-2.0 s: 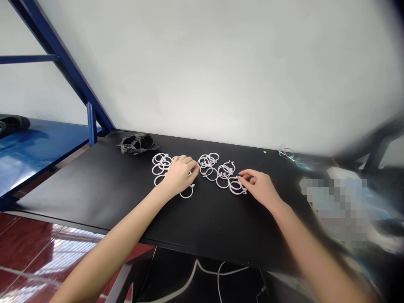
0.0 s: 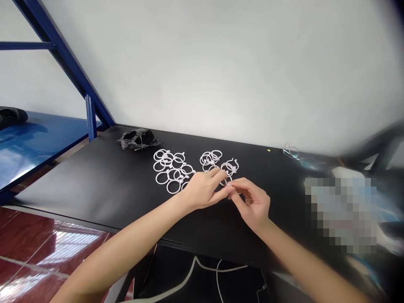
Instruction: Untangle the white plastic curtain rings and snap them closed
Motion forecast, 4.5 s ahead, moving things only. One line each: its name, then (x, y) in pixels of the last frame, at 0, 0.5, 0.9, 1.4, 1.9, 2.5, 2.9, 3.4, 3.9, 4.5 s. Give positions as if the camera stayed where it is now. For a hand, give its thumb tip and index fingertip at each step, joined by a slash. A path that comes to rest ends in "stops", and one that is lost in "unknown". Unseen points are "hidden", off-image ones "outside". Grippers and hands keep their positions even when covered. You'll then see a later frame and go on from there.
white plastic curtain ring: (240, 187) (240, 187) (242, 187) (228, 184) (220, 181) (213, 173) hidden hidden hidden hidden
white plastic curtain ring: (226, 179) (226, 179) (226, 179) (226, 179) (226, 179) (226, 179) (227, 180) (226, 180) (222, 187) hidden
left hand: (232, 187)/(224, 183) (221, 173)/(209, 174) (197, 167)/(189, 163) (226, 175)/(228, 169) (229, 175)/(230, 181) (222, 175)/(214, 174) (198, 173)/(193, 172) (213, 163)/(210, 167) (227, 179)/(224, 190) (231, 194)/(223, 196)
right hand: (229, 190)/(227, 187) (243, 175)/(236, 170) (244, 182)/(244, 185) (232, 182)/(232, 182) (231, 189)/(229, 187) (233, 179)/(228, 173) (225, 187)/(224, 188) (232, 182)/(230, 185) (233, 186)/(230, 176) (228, 197)/(223, 196)

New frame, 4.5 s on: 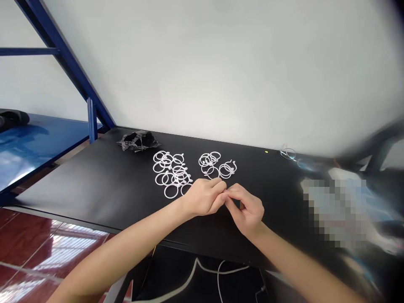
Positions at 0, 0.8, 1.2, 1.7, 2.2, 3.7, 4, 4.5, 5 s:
white plastic curtain ring: (213, 173) (215, 179) (222, 178) (217, 186) (217, 185) (200, 186) stops
left hand: (228, 193)/(221, 196) (201, 171)/(191, 174) (227, 186)/(232, 172) (222, 178)/(223, 188) (225, 189)/(228, 189) (210, 198)/(208, 178) (214, 189)/(210, 176) (212, 177)/(212, 170) (211, 177)/(212, 173)
right hand: (225, 196)/(220, 196) (218, 186)/(212, 186) (223, 186)/(225, 169) (226, 182)/(223, 181) (225, 182)/(225, 185) (231, 172)/(232, 173) (232, 172)/(231, 172) (234, 176)/(232, 173) (234, 176)/(233, 179)

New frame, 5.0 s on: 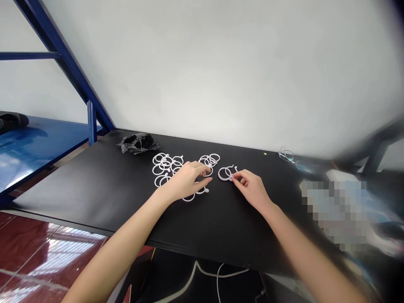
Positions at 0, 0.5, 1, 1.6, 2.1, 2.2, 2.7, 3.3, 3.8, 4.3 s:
white plastic curtain ring: (230, 174) (230, 169) (213, 182) (214, 181) (211, 182) (210, 190) (206, 193) stops
white plastic curtain ring: (223, 174) (223, 174) (223, 174) (223, 174) (223, 174) (223, 174) (225, 173) (217, 178) (215, 193) (217, 185)
left hand: (211, 179)/(212, 175) (210, 179)/(211, 175) (221, 189)/(224, 177) (223, 192)/(221, 180) (218, 192)/(220, 179) (217, 197)/(218, 185) (220, 196)/(218, 188) (215, 172)/(221, 172) (214, 188)/(214, 190) (216, 180)/(214, 186)
right hand: (234, 178)/(232, 181) (236, 174)/(236, 175) (224, 187)/(222, 187) (225, 187)/(222, 185) (224, 184)/(222, 172) (224, 183)/(221, 171) (226, 179)/(222, 180) (228, 186)/(225, 181) (220, 197)/(215, 196) (223, 190)/(220, 180)

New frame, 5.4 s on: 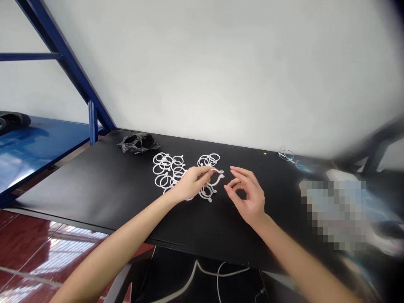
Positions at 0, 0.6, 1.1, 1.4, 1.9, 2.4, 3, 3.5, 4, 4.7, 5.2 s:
white plastic curtain ring: (215, 178) (216, 191) (217, 191) (218, 185) (219, 179) (218, 188) (224, 192) stops
white plastic curtain ring: hidden hidden hidden hidden hidden hidden (203, 162) (203, 163) (218, 176) (221, 183) (222, 189)
left hand: (216, 171)/(219, 175) (222, 186)/(219, 194) (217, 184)/(214, 199) (221, 187)/(220, 194) (201, 160)/(202, 155) (204, 164)/(202, 160) (205, 169)/(205, 162) (201, 166)/(202, 165) (220, 175)/(223, 176) (228, 185)/(222, 196) (206, 165)/(206, 165)
right hand: (229, 187)/(230, 173) (223, 194)/(219, 193) (223, 195)/(219, 197) (222, 192)/(220, 193) (228, 177)/(226, 181) (222, 188)/(221, 193) (225, 185)/(226, 194) (225, 184)/(226, 193) (225, 184)/(222, 176) (226, 189)/(226, 194) (227, 182)/(227, 187)

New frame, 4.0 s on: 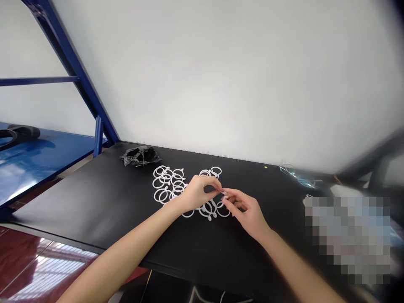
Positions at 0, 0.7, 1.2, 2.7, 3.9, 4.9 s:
white plastic curtain ring: (218, 192) (220, 200) (222, 206) (221, 209) hidden hidden
white plastic curtain ring: hidden (203, 176) hidden (208, 181) (219, 202) (227, 221)
left hand: (219, 192)/(222, 192) (227, 202)/(221, 214) (206, 180)/(206, 180) (209, 186)/(211, 182) (228, 201)/(224, 195) (207, 186)/(204, 185)
right hand: (225, 201)/(222, 192) (225, 207)/(226, 212) (227, 198)/(227, 204) (224, 200)/(227, 209) (227, 206)/(223, 204) (224, 201)/(224, 206)

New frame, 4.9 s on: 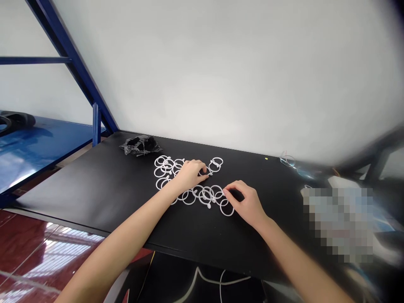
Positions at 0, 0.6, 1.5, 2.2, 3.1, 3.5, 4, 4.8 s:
white plastic curtain ring: (205, 172) (220, 187) (217, 194) (217, 194) (217, 194) (217, 194) hidden hidden
white plastic curtain ring: (214, 167) (214, 167) (214, 167) (212, 174) (216, 173) (219, 169) (220, 193) hidden
white plastic curtain ring: (217, 162) (217, 162) (217, 162) (216, 169) (224, 173) (226, 173) (227, 172) (231, 179)
left hand: (208, 175)/(205, 174) (226, 190)/(227, 180) (211, 172)/(214, 169) (216, 180)/(207, 179) (220, 174)/(215, 178) (218, 165)/(217, 172) (226, 183)/(220, 191) (218, 175)/(219, 170)
right hand: (225, 190)/(225, 194) (229, 187)/(226, 186) (232, 183)/(230, 178) (231, 183)/(229, 180) (226, 185)/(222, 178) (229, 182)/(228, 172) (225, 190)/(222, 193) (230, 183)/(229, 186)

